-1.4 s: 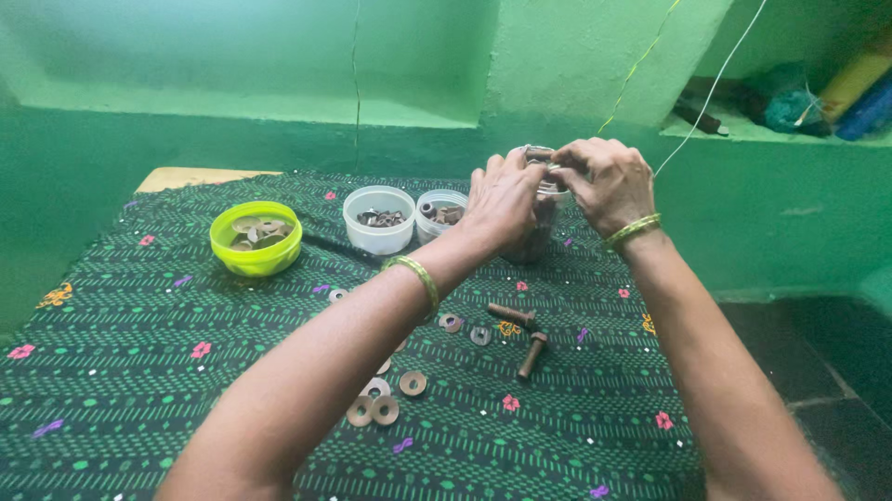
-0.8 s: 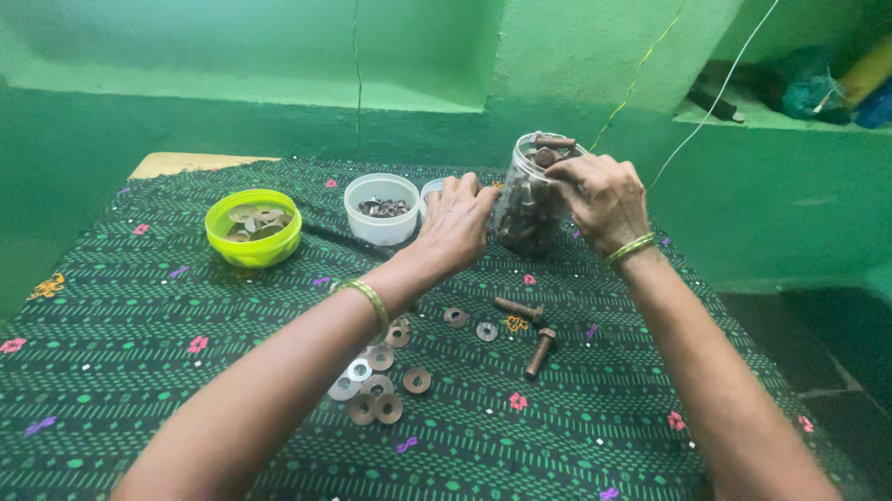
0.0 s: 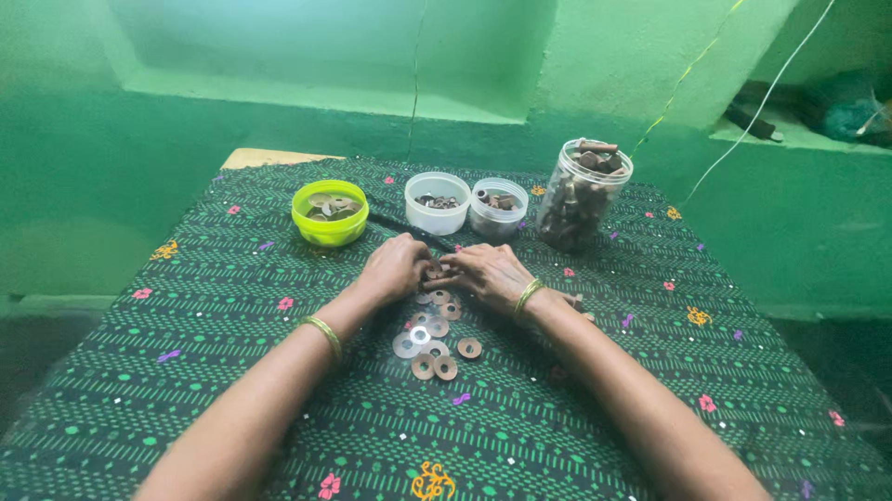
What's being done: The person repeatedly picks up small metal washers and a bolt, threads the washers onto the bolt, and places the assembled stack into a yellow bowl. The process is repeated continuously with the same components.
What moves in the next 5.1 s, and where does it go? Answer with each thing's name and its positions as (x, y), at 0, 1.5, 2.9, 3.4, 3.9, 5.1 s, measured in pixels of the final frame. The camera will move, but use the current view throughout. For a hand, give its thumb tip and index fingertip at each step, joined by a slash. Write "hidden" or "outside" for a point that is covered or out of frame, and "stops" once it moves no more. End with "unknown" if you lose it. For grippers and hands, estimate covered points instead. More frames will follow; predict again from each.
rusty hex bolt: hidden hidden hidden (489, 288) (489, 288) (522, 281)
small metal washer: (433, 267) (452, 261) (358, 201) (323, 200) hidden hidden
left hand: (426, 265)/(428, 262) (446, 265)/(440, 262) (353, 202)/(345, 199) (315, 198)/(312, 196) (413, 280)/(411, 276) (513, 297)/(505, 276)
right hand: (452, 280)/(443, 259) (454, 272)/(461, 265) (361, 198)/(369, 193) (329, 196)/(334, 192) (467, 254)/(468, 245) (532, 289)/(528, 269)

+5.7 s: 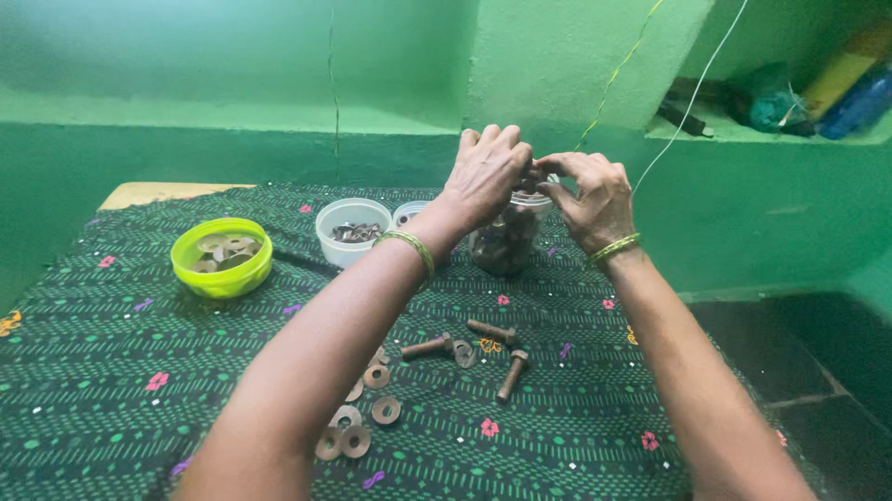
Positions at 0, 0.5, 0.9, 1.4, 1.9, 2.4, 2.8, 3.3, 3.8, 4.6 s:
small silver washer: (466, 356) (466, 356) (466, 356) (459, 360) (460, 362) (471, 344) (443, 346) (395, 338) (270, 278) (209, 261)
left hand: (519, 171)/(522, 163) (469, 202)/(485, 195) (414, 344)/(421, 335) (415, 371)/(413, 354) (411, 371)/(405, 356) (409, 367)/(410, 346) (414, 361)/(413, 344) (387, 347)/(385, 337) (259, 281)/(261, 275) (198, 262)/(193, 257)
right hand: (540, 186)/(540, 165) (547, 217)/(542, 200) (466, 326)/(459, 316) (468, 377)/(463, 354) (473, 385)/(469, 359) (480, 351)/(475, 338) (454, 350)/(454, 339) (399, 348)/(402, 339) (271, 285)/(278, 272) (217, 256)/(222, 250)

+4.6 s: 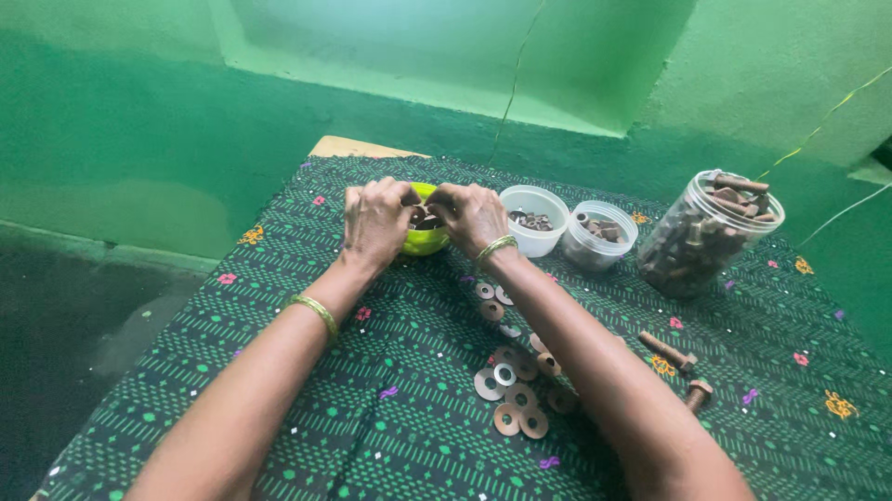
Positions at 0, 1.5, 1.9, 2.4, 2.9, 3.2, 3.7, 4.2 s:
rusty hex bolt: (668, 351) (657, 336) (672, 344) (686, 325) (775, 208) (760, 180) (746, 190) (735, 190)
left hand: (416, 207)/(414, 202) (616, 366)/(619, 359) (642, 345)/(645, 327) (664, 320)/(663, 318) (741, 208)/(746, 195) (738, 183)/(732, 173) (706, 190)/(714, 188) (636, 292)/(641, 289)
right hand: (431, 206)/(434, 201) (661, 342)/(662, 330) (682, 364)/(680, 340) (702, 343)/(698, 321) (799, 220)/(810, 203) (784, 186)/(797, 173) (783, 203)/(777, 195) (703, 287)/(702, 277)

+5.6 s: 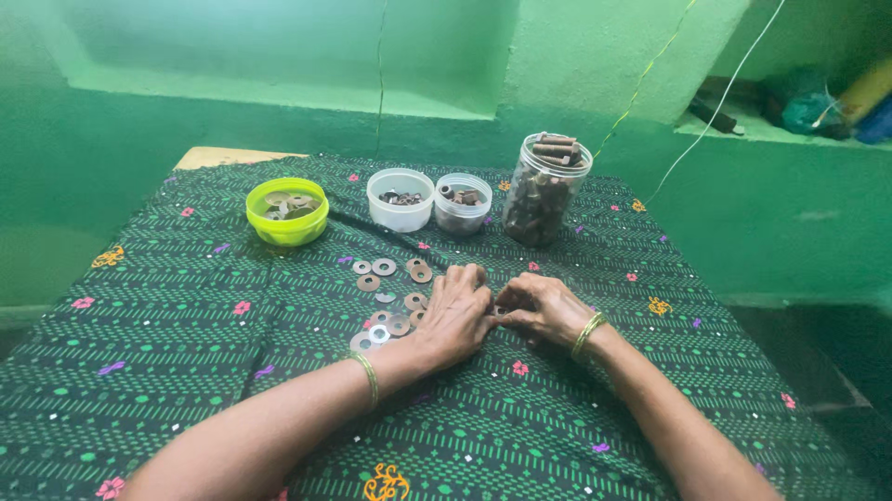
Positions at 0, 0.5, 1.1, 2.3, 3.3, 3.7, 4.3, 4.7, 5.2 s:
small brownish washer: (498, 312) (502, 312) (483, 294) (309, 212) (293, 213) hidden hidden hidden hidden
left hand: (492, 320)/(484, 306) (493, 323)/(487, 304) (477, 299)/(474, 289) (302, 214)/(297, 208) (286, 214)/(286, 210) (353, 255)/(352, 249) (397, 286)/(398, 269) (429, 315)/(432, 296) (464, 314)/(455, 302)
right hand: (500, 321)/(504, 304) (508, 321)/(506, 305) (489, 295)/(485, 284) (313, 210)/(310, 203) (312, 203)/(303, 195) (369, 245)/(364, 239) (484, 280)/(476, 270) (489, 288)/(481, 281) (488, 302)/(479, 282)

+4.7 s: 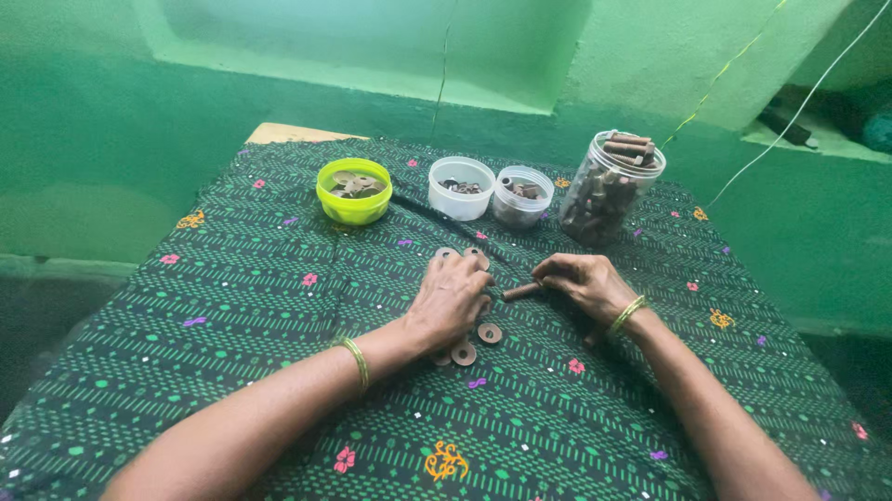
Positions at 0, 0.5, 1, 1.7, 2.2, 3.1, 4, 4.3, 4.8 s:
rusty hex bolt: (525, 289) (530, 289) (549, 265) (632, 186) (656, 145) (647, 154) (630, 159) stops
left hand: (484, 301)/(488, 283) (517, 304)/(509, 291) (526, 272)/(522, 265) (613, 198)/(606, 181) (627, 154)/(639, 138) (615, 155)/(623, 148) (504, 238)/(516, 232) (450, 250)/(463, 243) (440, 263)/(430, 254)
right hand: (545, 281)/(537, 273) (544, 294)/(535, 273) (557, 275)/(554, 253) (642, 199)/(645, 176) (662, 159)/(669, 137) (663, 171)/(665, 141) (582, 229)/(580, 203) (533, 261)/(521, 237) (456, 262)/(453, 244)

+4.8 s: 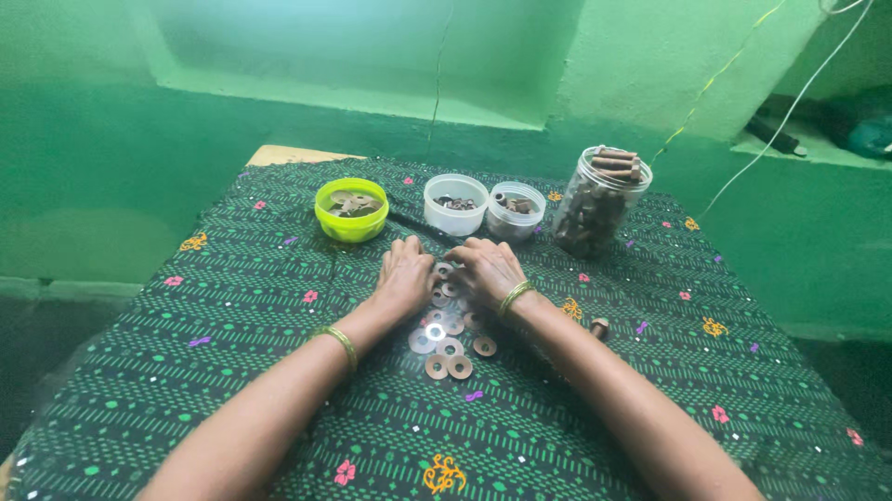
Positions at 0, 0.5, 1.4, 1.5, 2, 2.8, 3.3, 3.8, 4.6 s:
flat silver washer: (443, 270) (437, 269) (359, 197) (356, 196) (360, 202) hidden hidden hidden hidden
left hand: (438, 278)/(428, 270) (436, 278)/(431, 260) (352, 185)/(355, 187) (348, 185)/(353, 186) (342, 195)/(350, 195) (429, 329)/(424, 308) (455, 391)/(449, 326) (476, 333)/(468, 279) (576, 337)/(561, 318)
right hand: (453, 277)/(449, 260) (445, 277)/(446, 259) (361, 198)/(372, 189) (360, 193)/(368, 188) (370, 202)/(369, 198) (437, 312)/(434, 297) (509, 333)/(503, 312) (579, 312)/(570, 298) (597, 332)/(593, 318)

